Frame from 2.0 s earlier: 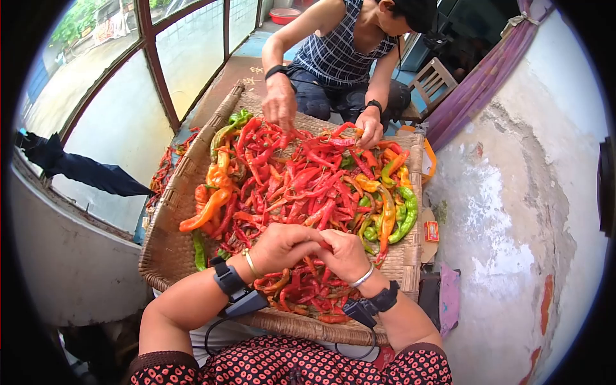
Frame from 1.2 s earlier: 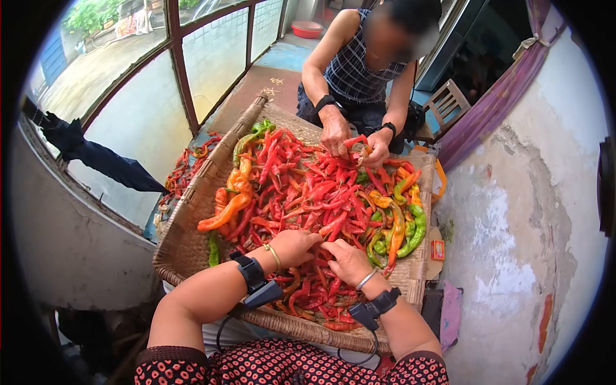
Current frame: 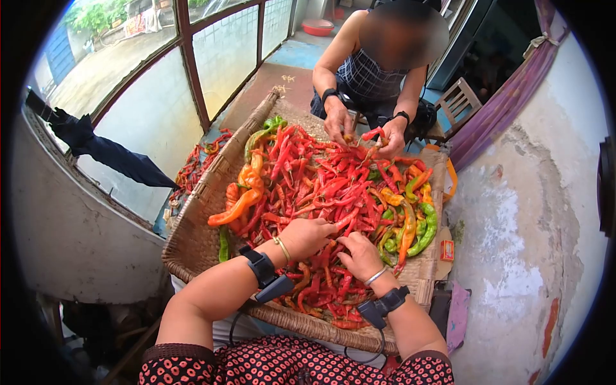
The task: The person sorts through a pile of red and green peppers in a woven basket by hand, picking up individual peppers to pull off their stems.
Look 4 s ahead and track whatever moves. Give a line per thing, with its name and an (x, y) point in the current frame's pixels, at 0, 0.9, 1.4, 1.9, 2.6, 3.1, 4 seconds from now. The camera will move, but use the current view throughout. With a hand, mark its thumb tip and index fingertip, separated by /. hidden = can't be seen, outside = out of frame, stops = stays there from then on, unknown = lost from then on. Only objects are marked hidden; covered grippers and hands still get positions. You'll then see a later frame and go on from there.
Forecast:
short wide red pepper: hidden hidden hidden (338, 242) (353, 252) hidden hidden
left hand: (330, 237)/(336, 227) (309, 202)/(306, 196) (326, 240)/(330, 229) (333, 251)/(344, 232) (340, 256)/(337, 259) (318, 255)/(326, 251) (336, 243)/(333, 242)
right hand: (341, 254)/(340, 240) (374, 230)/(379, 217) (345, 252)/(345, 234) (350, 253)/(341, 250) (374, 246)/(371, 237) (348, 278)/(345, 264) (356, 246)/(350, 241)

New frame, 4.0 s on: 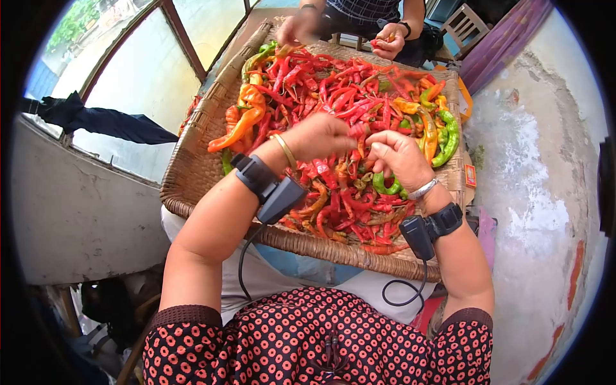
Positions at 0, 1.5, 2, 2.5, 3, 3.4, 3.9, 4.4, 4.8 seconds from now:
long red pepper: hidden (358, 135) (358, 147) (361, 173) (362, 177) (359, 169) (327, 90) hidden hidden
small red pepper: hidden hidden hidden hidden hidden hidden hidden (338, 160) (362, 154)
left hand: (351, 146)/(347, 147) (352, 155)/(352, 133) (348, 160)/(345, 162) (337, 143)/(355, 120) (342, 155)/(339, 161) (357, 156)/(363, 142) (321, 88)/(323, 84) (321, 167)/(334, 158) (351, 163)/(350, 163)
right hand: (374, 146)/(367, 142) (364, 167)/(362, 142) (360, 173)/(355, 167) (374, 166)/(368, 169) (369, 160)/(360, 149) (369, 153)/(362, 147) (377, 140)/(365, 137) (349, 186)/(343, 173) (374, 150)/(358, 144)

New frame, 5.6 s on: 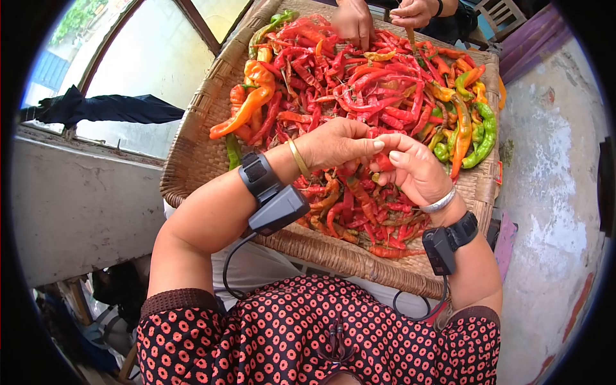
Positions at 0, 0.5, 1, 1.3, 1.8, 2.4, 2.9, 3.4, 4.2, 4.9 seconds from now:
orange-red pepper with green cap: hidden hidden hidden hidden hidden hidden (394, 154) (391, 157) (357, 57) hidden
left hand: (380, 149)/(378, 156) (326, 70)/(331, 72) (356, 185)/(360, 174) (379, 157)/(377, 160) (337, 100)/(333, 100) (344, 116)/(344, 113) (310, 175)/(312, 165) (353, 125)/(352, 125) (342, 86)/(332, 72) (332, 164)/(321, 158)
right hand: (395, 152)/(378, 140) (367, 197)/(359, 185) (383, 165)/(376, 153) (376, 174)/(369, 135) (360, 199)/(350, 170) (385, 153)/(371, 142) (404, 158)/(407, 144) (400, 161)/(402, 150) (388, 153)/(385, 147) (360, 209)/(363, 201)

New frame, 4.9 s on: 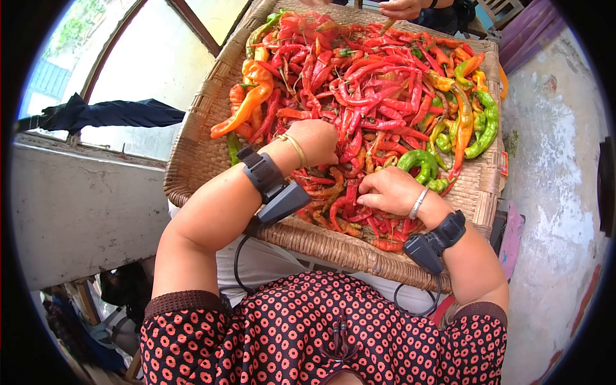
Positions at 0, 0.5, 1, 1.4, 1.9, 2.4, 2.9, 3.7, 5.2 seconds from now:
short crimson pepper: hidden hidden (383, 136) (345, 58) hidden hidden hidden hidden hidden
left hand: (332, 159)/(321, 153) (349, 123)/(345, 121) (377, 156)/(374, 158) (343, 78)/(351, 73) (354, 112)/(355, 97) (385, 105)/(385, 69) (356, 133)/(368, 117) (369, 130)/(356, 122) (381, 126)/(376, 117)
right hand: (361, 202)/(364, 194) (355, 193)/(365, 200) (387, 139)/(386, 151) (387, 144)/(380, 146) (391, 149)/(387, 147) (397, 150)/(393, 143) (406, 140)/(405, 136) (403, 103)/(402, 98) (417, 98)/(408, 93)

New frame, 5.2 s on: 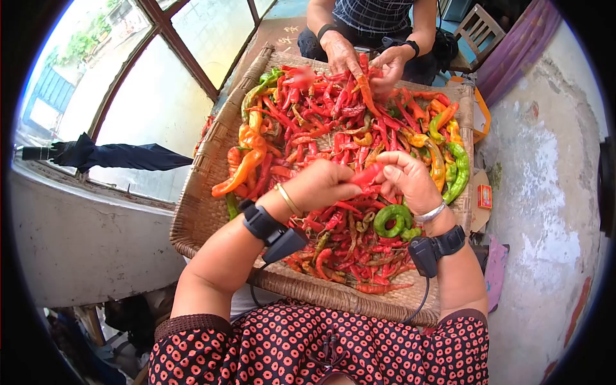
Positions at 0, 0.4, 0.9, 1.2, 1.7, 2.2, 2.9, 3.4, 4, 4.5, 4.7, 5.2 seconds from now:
slender red pepper: hidden hidden hidden hidden hidden hidden hidden hidden hidden (347, 196) (358, 186) (335, 150)
left hand: (354, 194)/(351, 186) (330, 174)/(342, 158) (329, 170)/(331, 170) (314, 130)/(314, 113) (361, 201)/(360, 192) (335, 178)/(335, 164) (348, 187)/(352, 169) (312, 126)/(304, 107) (328, 209)/(322, 199) (319, 165)/(315, 166) (307, 134)/(300, 124) (317, 157)/(316, 151)
right hand: (385, 170)/(378, 165) (363, 197)/(363, 178) (365, 196)/(363, 187) (373, 190)/(369, 186) (375, 181)/(370, 181) (365, 188)/(364, 179) (372, 184)/(374, 181) (374, 181)/(372, 175) (346, 224)/(342, 201) (365, 198)/(358, 193) (372, 185)/(364, 181) (370, 181)/(364, 178)

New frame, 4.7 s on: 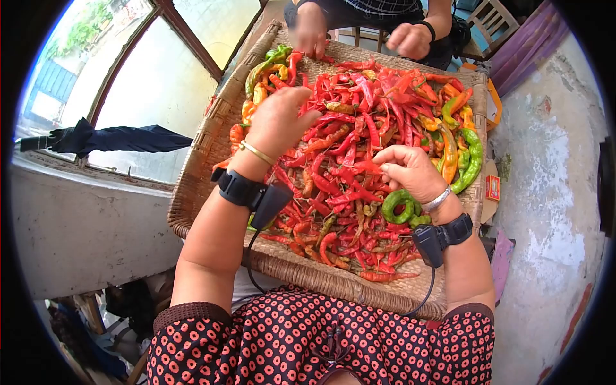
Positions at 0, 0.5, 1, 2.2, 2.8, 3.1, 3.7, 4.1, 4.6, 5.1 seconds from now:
slender red pepper: (368, 167) (344, 128) hidden hidden hidden hidden hidden hidden hidden hidden
left hand: (315, 110)/(307, 100) (325, 136)/(324, 129) (321, 157)/(308, 152) (346, 182)/(346, 170) (308, 155)/(298, 149) (307, 162)/(300, 154) (295, 151)/(300, 140) (333, 159)/(343, 146) (341, 160)/(341, 152) (293, 151)/(291, 144)
right hand: (383, 168)/(374, 163) (381, 162)/(374, 159) (361, 198)/(369, 187) (368, 182)/(368, 181) (375, 167)/(376, 154) (369, 172)/(371, 159) (373, 167)/(375, 165) (373, 171)/(374, 167) (379, 166)/(375, 165) (361, 187)/(353, 169)

